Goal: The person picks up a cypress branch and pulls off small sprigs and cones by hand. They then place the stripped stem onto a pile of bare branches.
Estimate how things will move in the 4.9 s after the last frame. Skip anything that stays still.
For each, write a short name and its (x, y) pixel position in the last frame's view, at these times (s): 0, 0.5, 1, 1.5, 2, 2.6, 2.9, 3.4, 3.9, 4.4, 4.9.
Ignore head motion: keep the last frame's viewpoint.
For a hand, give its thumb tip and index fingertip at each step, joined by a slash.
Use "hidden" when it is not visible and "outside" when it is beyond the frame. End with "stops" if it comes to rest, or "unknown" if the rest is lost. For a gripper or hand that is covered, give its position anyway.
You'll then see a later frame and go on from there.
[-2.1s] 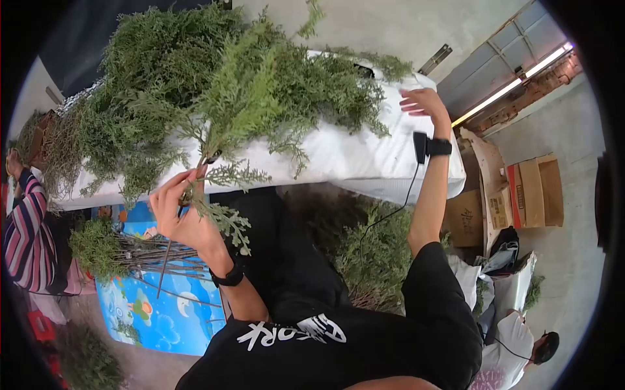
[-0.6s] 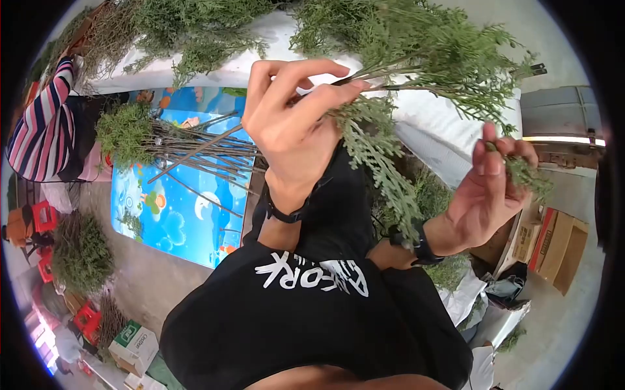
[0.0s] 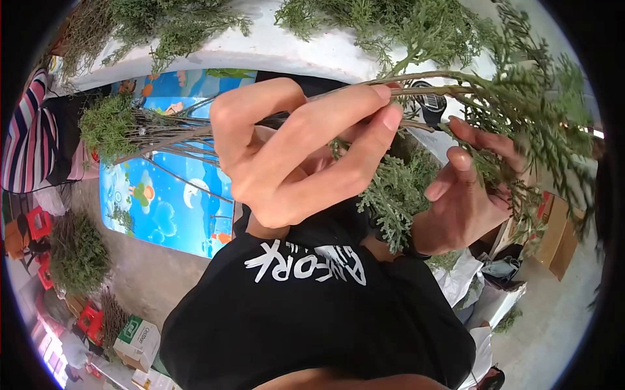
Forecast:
bunch of cypress branches: (430, 96) (429, 100) (418, 95) (413, 89) (405, 76) (412, 90) (417, 104) (430, 104) (424, 97) (418, 96) (424, 86)
small cypress sprig: (493, 166) (499, 169) (499, 156) (490, 138) (482, 124) (475, 142) (486, 139) (494, 137) (490, 126) (486, 136) hidden
left hand: (391, 119)/(397, 114) (397, 119)/(400, 118) (386, 124)/(395, 110) (377, 119)/(385, 109) (368, 106)/(370, 88) (343, 113)/(377, 81) (356, 132)/(393, 102) (380, 117)/(383, 119) (376, 126)/(391, 117) (367, 123)/(392, 106) (363, 98)/(383, 76)
right hand: (453, 146)/(478, 119) (458, 149)/(477, 124) (450, 139)/(467, 127) (435, 123)/(447, 107) (423, 114)/(435, 98) (427, 127)/(452, 102) (440, 122)/(462, 103) (453, 125)/(482, 111) (440, 125)/(463, 105) (435, 124)/(466, 106) (476, 153)/(496, 133)

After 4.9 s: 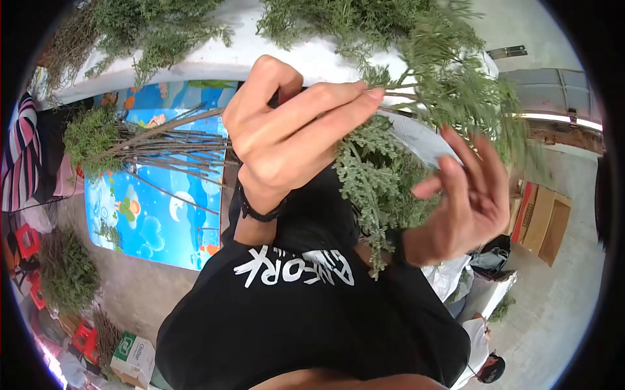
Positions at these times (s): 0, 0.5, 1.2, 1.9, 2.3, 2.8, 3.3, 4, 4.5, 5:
bunch of cypress branches: (405, 97) (415, 72) (407, 47) (369, 22) (363, 20) (372, 19) (381, 25) (381, 18) (394, 33) (388, 38)
small cypress sprig: hidden hidden hidden hidden (411, 78) (448, 106) (455, 117) (457, 103) (492, 108) (519, 149)
left hand: (347, 110)/(367, 90) (355, 88)/(355, 80) (362, 76)/(354, 54) (337, 51)/(322, 34) (323, 41)/(297, 27) (334, 50)/(324, 49) (343, 54)/(340, 60) (352, 57)/(342, 54) (349, 66)/(344, 64) (351, 72)/(335, 68)
right hand: (456, 157)/(475, 137) (449, 112)/(449, 105) (405, 79)/(413, 69) (376, 67)/(372, 64) (423, 79)/(428, 80) (458, 108)/(465, 123) (447, 116)/(456, 125) (453, 116)/(460, 107) (481, 118)/(489, 106) (504, 149)/(512, 135)

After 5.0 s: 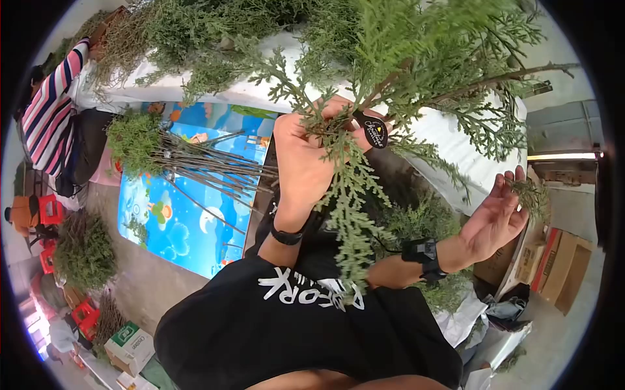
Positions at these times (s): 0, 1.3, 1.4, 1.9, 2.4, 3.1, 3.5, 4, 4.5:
bunch of cypress branches: (395, 93) (413, 100) (411, 98) (412, 98) (407, 105) (409, 98) (409, 94) (411, 148) (399, 172)
small cypress sprig: (529, 195) (540, 185) (533, 191) (586, 209) (598, 208) (590, 228) (566, 211) (551, 154) (535, 190)
left hand: (362, 125)/(349, 121) (363, 123)/(355, 84) (361, 125)/(343, 81) (367, 123)/(352, 78) (383, 141)/(364, 96) (379, 130)/(344, 91) (375, 126)/(339, 90) (353, 142)/(362, 129) (365, 138)/(357, 74)
right hand: (513, 196)/(523, 181) (514, 190)/(533, 180) (515, 193)/(539, 186) (574, 219)/(562, 210) (575, 216)/(565, 207) (564, 234)/(572, 209) (533, 201)/(570, 180) (555, 224)/(569, 191) (517, 183)/(522, 141)

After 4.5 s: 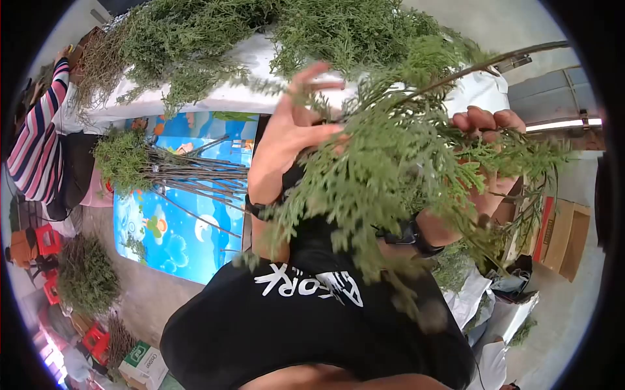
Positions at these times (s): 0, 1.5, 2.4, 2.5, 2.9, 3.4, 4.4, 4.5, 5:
bunch of cypress branches: (381, 156) (366, 158) (384, 183) (382, 180) (374, 186) (371, 191) (366, 191) (365, 191) (372, 163)
small cypress sprig: (518, 156) (491, 178) (505, 216) (487, 198) (453, 185) (447, 203) (436, 211) (435, 212) hidden
left hand: (342, 127)/(328, 66) (339, 126)/(344, 108) (338, 144)/(360, 117) (335, 144)/(360, 120) (331, 144)/(344, 127) (336, 145)/(344, 138) (335, 176)/(350, 150) (329, 176)/(348, 153) (308, 131)/(323, 109)
right hand: (497, 152)/(497, 109) (456, 163)/(464, 140) (474, 208)/(485, 159) (446, 175)/(467, 147) (396, 168)/(409, 147) (389, 179)/(402, 158) (384, 181)/(391, 158) (382, 180)/(387, 157) (468, 146)/(489, 119)

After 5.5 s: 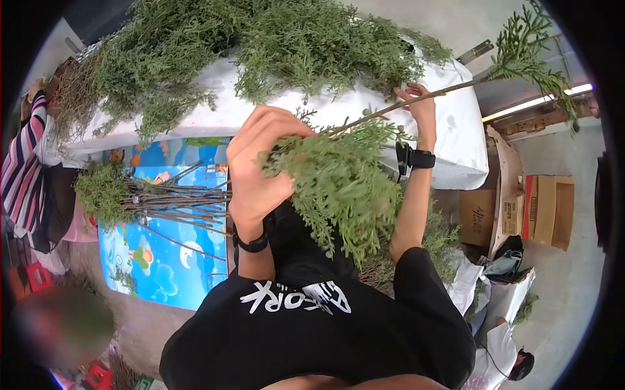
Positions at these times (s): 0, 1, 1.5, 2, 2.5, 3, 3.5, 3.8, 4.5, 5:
bunch of cypress branches: (337, 180) (336, 157) (342, 156) (338, 162) (337, 165) (341, 170) (369, 200) (363, 213) (365, 229) (360, 228)
small cypress sprig: hidden hidden hidden hidden hidden hidden (403, 122) (461, 143) (442, 173) (437, 175)
leafy cypress sprig: (395, 70) (395, 70) (395, 70) (393, 83) (409, 90) (404, 92) stops
left hand: (302, 154)/(307, 133) (319, 131)/(307, 121) (327, 127)/(315, 117) (320, 140)/(311, 119) (303, 140)/(311, 118) (321, 150)/(312, 124) (332, 170)/(351, 149) (336, 182)/(343, 169) (334, 192)/(341, 181) (342, 192)/(348, 178)
right hand: (397, 88)/(408, 87) (430, 121)/(429, 123) (387, 120)/(392, 122) (399, 109)/(394, 98) (441, 93)/(432, 92) (395, 120)/(401, 131) (397, 129)/(396, 128) (431, 131)/(432, 122) (393, 178)/(382, 166) (397, 175)/(385, 171)

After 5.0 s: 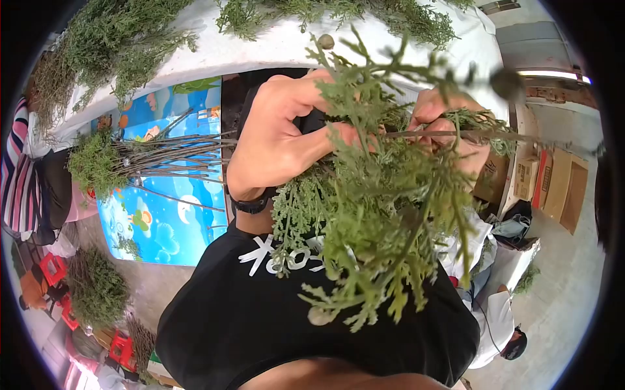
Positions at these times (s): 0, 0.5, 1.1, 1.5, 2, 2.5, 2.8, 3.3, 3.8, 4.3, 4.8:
bunch of cypress branches: (376, 185) (367, 163) (338, 163) (319, 144) (311, 142) (333, 134) (353, 140) (369, 131) (366, 144) (365, 135) (325, 151)
small cypress sprig: (483, 127) (502, 147) (478, 120) (481, 119) (479, 109) hidden hidden hidden hidden hidden hidden
leafy cypress sprig: (427, 24) (427, 24) (427, 24) (427, 24) (427, 24) (427, 24) (429, 27) (449, 36) (476, 41) (433, 37) (416, 31)
left hand: (351, 135)/(359, 117) (342, 121)/(356, 112) (334, 126)/(347, 108) (328, 115)/(341, 99) (323, 110)/(338, 89) (333, 109)/(343, 80) (345, 116)/(351, 81) (331, 140)/(361, 72) (214, 34)/(352, 83) (336, 120)/(337, 83) (279, 114)/(290, 97)
right hand: (429, 117)/(412, 110) (421, 118)/(414, 106) (390, 101)/(386, 88) (390, 108)/(386, 89) (387, 101)/(382, 83) (418, 58)/(419, 33) (420, 48)/(432, 58) (464, 55)/(463, 57) (504, 71)/(498, 74) (420, 72)/(428, 75) (430, 42)/(437, 27)

